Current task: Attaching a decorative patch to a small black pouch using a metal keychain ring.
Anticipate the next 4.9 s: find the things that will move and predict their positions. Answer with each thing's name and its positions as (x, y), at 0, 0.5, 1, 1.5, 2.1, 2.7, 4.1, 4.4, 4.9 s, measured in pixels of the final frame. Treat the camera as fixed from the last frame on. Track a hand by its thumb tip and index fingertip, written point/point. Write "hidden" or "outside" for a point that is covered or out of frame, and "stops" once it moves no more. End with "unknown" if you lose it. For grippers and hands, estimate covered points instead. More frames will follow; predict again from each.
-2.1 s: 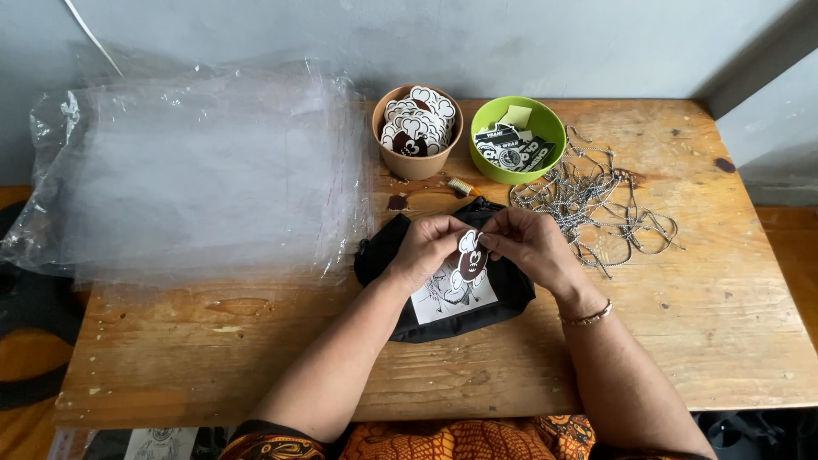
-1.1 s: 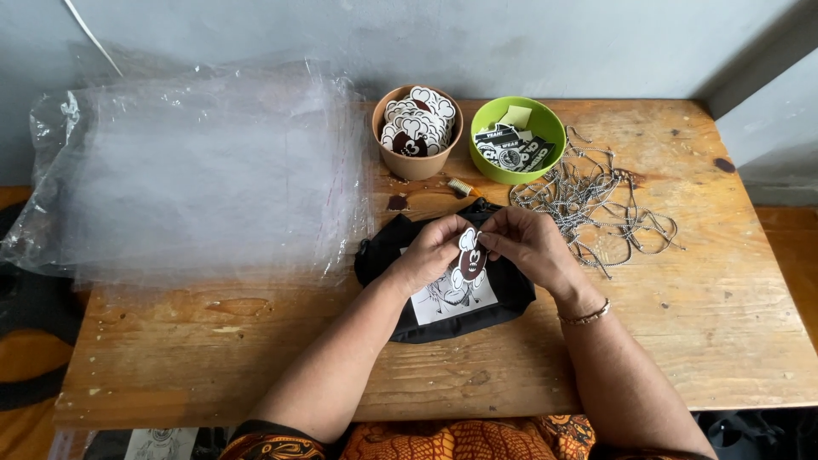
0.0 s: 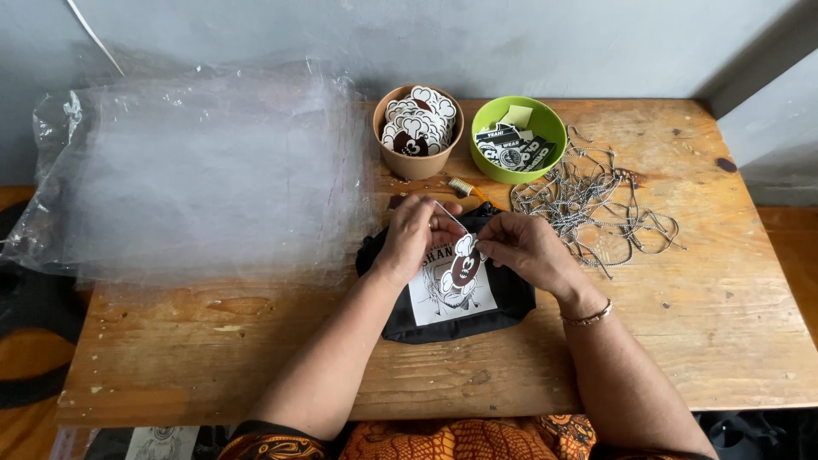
skull-and-crossbones patch: (464, 270) (461, 278) (456, 291) (478, 281) (478, 282) (478, 279) (469, 294) (475, 297) (490, 283)
metal keychain ball chain: (451, 217) (441, 215) (464, 245) (485, 240) (480, 238) (482, 229) (461, 238) (456, 249) (478, 233)
left hand: (431, 199)/(441, 205) (418, 193)/(427, 196) (470, 227)/(464, 223) (489, 257)/(483, 243) (493, 244)/(482, 260) (478, 241)/(479, 233) (457, 211)/(457, 214) (455, 209)/(454, 216) (486, 250)/(476, 213)
right hand: (480, 251)/(479, 243) (479, 262)/(477, 253) (472, 266)/(468, 255) (494, 234)/(486, 228) (495, 243)/(480, 231) (483, 224)/(481, 225) (448, 263)/(450, 257) (454, 267)/(458, 261) (467, 236)/(467, 236)

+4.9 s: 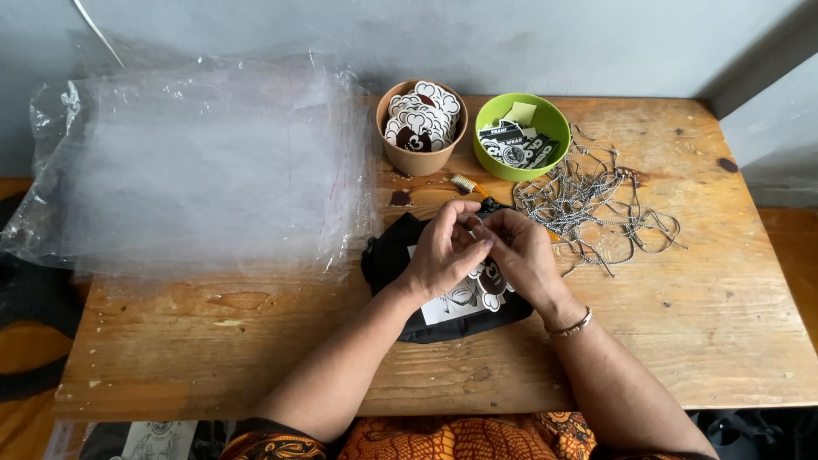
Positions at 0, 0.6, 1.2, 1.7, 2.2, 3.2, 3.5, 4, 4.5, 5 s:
left hand: (489, 246)/(479, 210) (482, 257)/(483, 207) (490, 271)/(492, 220) (488, 254)/(495, 219) (473, 243)/(483, 212) (471, 232)/(481, 201) (479, 237)/(484, 208) (479, 233)/(487, 224) (483, 228)/(475, 239) (480, 228)/(477, 232)
right hand: (470, 233)/(470, 233) (484, 216)/(484, 225) (482, 219)/(484, 226) (478, 234)/(481, 236) (479, 248)/(478, 245) (478, 223)/(476, 223) (478, 224)/(473, 226) (479, 231)/(479, 228) (478, 236)/(483, 236) (476, 239)/(481, 235)

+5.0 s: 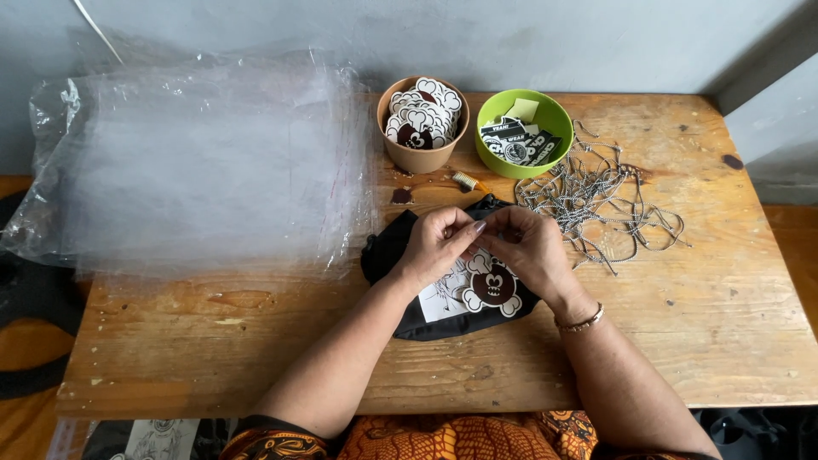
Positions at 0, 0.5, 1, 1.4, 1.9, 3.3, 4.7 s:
metal keychain ball chain: (479, 234) (479, 233) (481, 234) (486, 237) (482, 238) (479, 230) (518, 247)
left hand: (481, 226)/(479, 230) (478, 228)/(478, 233) (482, 228)/(480, 232) (486, 225)/(478, 239) (478, 228)/(479, 234) (466, 215)/(469, 218) (485, 248)/(483, 218)
right hand: (478, 237)/(482, 233) (476, 246)/(481, 225) (483, 241)/(483, 231) (483, 239)/(485, 231) (480, 238)/(482, 232) (485, 231)/(484, 229) (507, 223)/(503, 227)

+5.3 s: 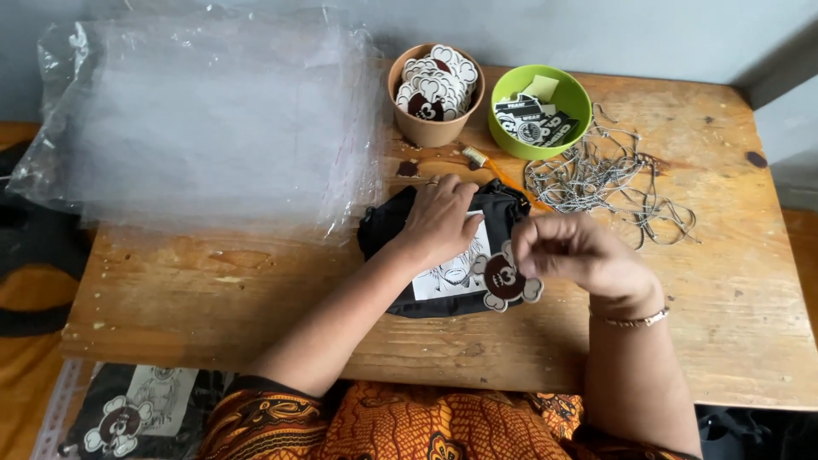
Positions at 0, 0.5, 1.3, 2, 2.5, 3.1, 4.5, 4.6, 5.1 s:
skull-and-crossbones patch: (506, 277) (539, 344) (521, 290) stops
black pouch with white print: (445, 256) (450, 256) (446, 265) stops
left hand: (478, 217)/(475, 193) (489, 204)/(480, 196) (488, 210)/(480, 208) (497, 215)/(482, 214) (492, 203)/(487, 209) (494, 205)/(485, 208) (480, 206)/(477, 202) (474, 204)/(480, 198) (467, 208)/(479, 192)
right hand: (516, 268)/(510, 268) (531, 349)/(528, 341) (492, 202)/(489, 204) (493, 203)/(489, 204) (492, 200)/(488, 201) (489, 200)/(487, 200) (496, 197)/(493, 199) stops

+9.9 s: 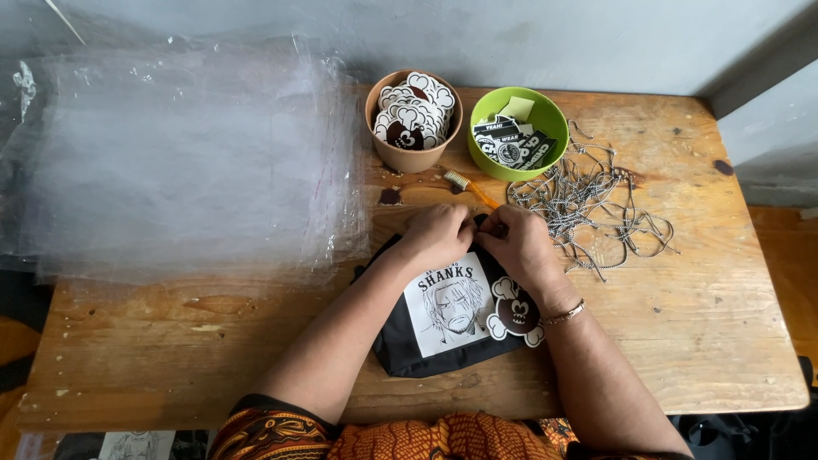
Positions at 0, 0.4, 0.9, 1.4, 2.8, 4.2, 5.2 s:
skull-and-crossbones patch: (518, 313) (518, 313) (518, 313) (517, 313) (509, 291) (496, 276) (504, 272)
metal keychain ball chain: hidden hidden hidden hidden (504, 223) (492, 208) (490, 212)
left hand: (472, 230)/(464, 230) (472, 232)/(464, 232) (473, 233)/(466, 236) (479, 235)/(472, 236) (501, 250)/(505, 247) (482, 207)/(494, 199) (482, 210)/(489, 191)
right hand: (478, 237)/(485, 229) (476, 240)/(481, 233) (479, 239)/(483, 232) (488, 236)/(480, 229) (528, 218)/(510, 205) (493, 214)/(487, 219) (487, 223)/(487, 229)

